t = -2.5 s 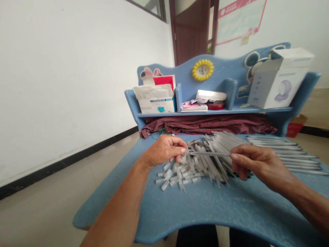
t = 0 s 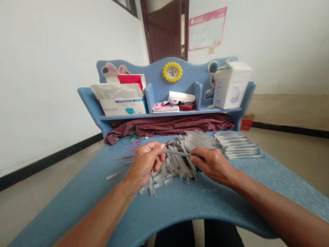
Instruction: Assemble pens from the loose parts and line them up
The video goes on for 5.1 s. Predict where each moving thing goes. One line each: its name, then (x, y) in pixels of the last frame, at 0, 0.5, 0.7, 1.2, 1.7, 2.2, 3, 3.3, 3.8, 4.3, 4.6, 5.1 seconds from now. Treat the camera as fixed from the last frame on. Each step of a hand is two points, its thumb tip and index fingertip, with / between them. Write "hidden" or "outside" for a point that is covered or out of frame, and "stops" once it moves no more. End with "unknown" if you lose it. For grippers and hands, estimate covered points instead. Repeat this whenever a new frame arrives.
translucent gray pen: (178, 153) (199, 150) (230, 146) (240, 150) hidden hidden hidden hidden hidden hidden hidden hidden
translucent pen barrel: hidden hidden hidden hidden hidden hidden hidden hidden (154, 155) (154, 158) (155, 160) (160, 173)
thin black ink refill: hidden hidden hidden hidden hidden hidden hidden hidden hidden hidden (181, 154) (195, 136)
left hand: (167, 145)/(165, 153) (174, 149)/(176, 154) (174, 152)/(175, 160) (173, 152)/(173, 157) (159, 150)/(160, 154) (154, 171)/(162, 172) (166, 164)/(170, 164) (163, 150)/(164, 150) (158, 142)/(156, 150) (158, 142)/(155, 152) (159, 144)/(155, 153) (171, 158)/(168, 165)
right hand: (192, 158)/(192, 162) (212, 150)/(210, 154) (236, 146)/(236, 150) (252, 150)/(247, 149) (214, 153)/(212, 155) (178, 166)/(182, 170) (186, 157)/(186, 160) (187, 155)/(187, 159) (184, 184)/(187, 183) (182, 171)/(180, 172) (192, 149)/(191, 151) (210, 127)/(210, 133)

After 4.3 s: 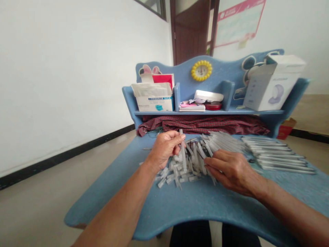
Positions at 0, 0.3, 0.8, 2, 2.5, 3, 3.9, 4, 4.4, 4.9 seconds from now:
translucent pen barrel: (183, 150) (183, 152) (189, 165) (186, 173) (189, 173) (190, 164) (188, 164) (189, 163) stops
thin black ink refill: hidden (211, 150) (226, 133) (215, 147) (204, 157) hidden hidden hidden hidden hidden
left hand: (187, 136)/(183, 144) (188, 138)/(183, 145) (200, 152)/(196, 159) (205, 166)/(199, 170) (207, 163)/(203, 168) (202, 152)/(200, 155) (199, 147)/(196, 155) (200, 147)/(196, 155) (200, 149)/(198, 155) (202, 151)/(200, 155)
right hand: (209, 167)/(207, 168) (224, 146)/(221, 149) (245, 126)/(245, 132) (233, 132)/(233, 136) (215, 150)/(211, 152) (230, 176)/(231, 178) (233, 174)/(230, 179) (236, 177)/(231, 181) (246, 172)/(235, 174) (254, 170)/(245, 174)

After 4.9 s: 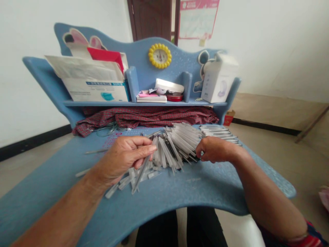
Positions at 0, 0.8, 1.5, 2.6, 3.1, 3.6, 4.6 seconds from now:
translucent pen barrel: (144, 166) (144, 174) (147, 171) (147, 173) (145, 176) (143, 182) (143, 182)
small black pen end plug: hidden hidden (175, 143) (166, 149) (166, 151) hidden hidden
left hand: (157, 149)/(155, 155) (160, 155)/(155, 164) (163, 156)/(161, 162) (164, 159)/(162, 165) (165, 159)/(163, 166) (166, 168)/(163, 172) (166, 170)/(162, 172)
right hand: (206, 157)/(200, 162) (198, 159)/(197, 164) (176, 144)/(174, 142) (167, 149)/(166, 149) (167, 150)/(166, 152) (167, 159)/(170, 162) (167, 157)/(172, 161)

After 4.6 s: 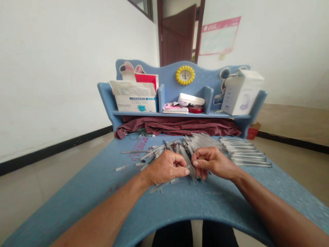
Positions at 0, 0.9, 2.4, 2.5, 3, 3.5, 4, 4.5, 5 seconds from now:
translucent pen barrel: (170, 181) (171, 180) (188, 173) (192, 174) (192, 173) (191, 171) (194, 164) (187, 153) (187, 153)
left hand: (190, 173)/(185, 175) (191, 174)/(185, 175) (181, 163)/(176, 164) (174, 168)/(172, 171) (171, 182)/(173, 184) (171, 183)/(173, 184) (176, 178)/(175, 178) (170, 147)/(169, 151) (172, 149)/(168, 154)
right hand: (191, 162)/(194, 167) (190, 162)/(194, 169) (198, 166)/(205, 170) (203, 167)/(211, 171) (206, 166)/(215, 172) (202, 162)/(211, 167) (207, 157)/(213, 162) (200, 160)/(204, 166) (199, 158)/(201, 165)

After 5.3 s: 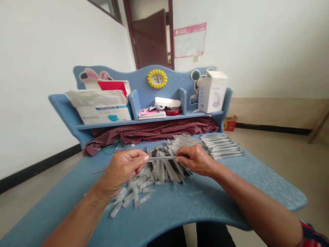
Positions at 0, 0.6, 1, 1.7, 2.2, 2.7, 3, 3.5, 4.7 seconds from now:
translucent pen barrel: (162, 158) (209, 143) (224, 150) hidden hidden hidden hidden hidden hidden
left hand: (151, 159)/(148, 165) (158, 162)/(158, 168) (162, 169)/(162, 175) (162, 170)/(161, 176) (159, 167)/(162, 163) unknown
right hand: (176, 161)/(177, 163) (215, 143)/(214, 146) (231, 148)/(229, 151) (196, 166)/(203, 168) (193, 158)/(200, 164) (173, 166)/(179, 170) (190, 173)/(195, 173) (196, 169)/(201, 177) (200, 176)/(210, 185)

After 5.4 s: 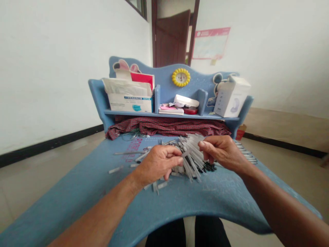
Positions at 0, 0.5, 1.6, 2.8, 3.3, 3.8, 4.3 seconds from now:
translucent pen barrel: (181, 157) (172, 157) (175, 156) (176, 159) (177, 164) (176, 167) (174, 174)
left hand: (183, 160)/(184, 163) (177, 147)/(179, 155) (180, 150)/(179, 150) (183, 159)/(180, 160) (186, 164)/(182, 164) (186, 166)/(182, 167) (185, 169)/(182, 171)
right hand: (197, 146)/(205, 159) (214, 161)/(220, 169) (223, 158)/(221, 159) (195, 151)/(195, 149) (194, 155)/(192, 152) (193, 157)/(192, 156) (191, 162)/(190, 163)

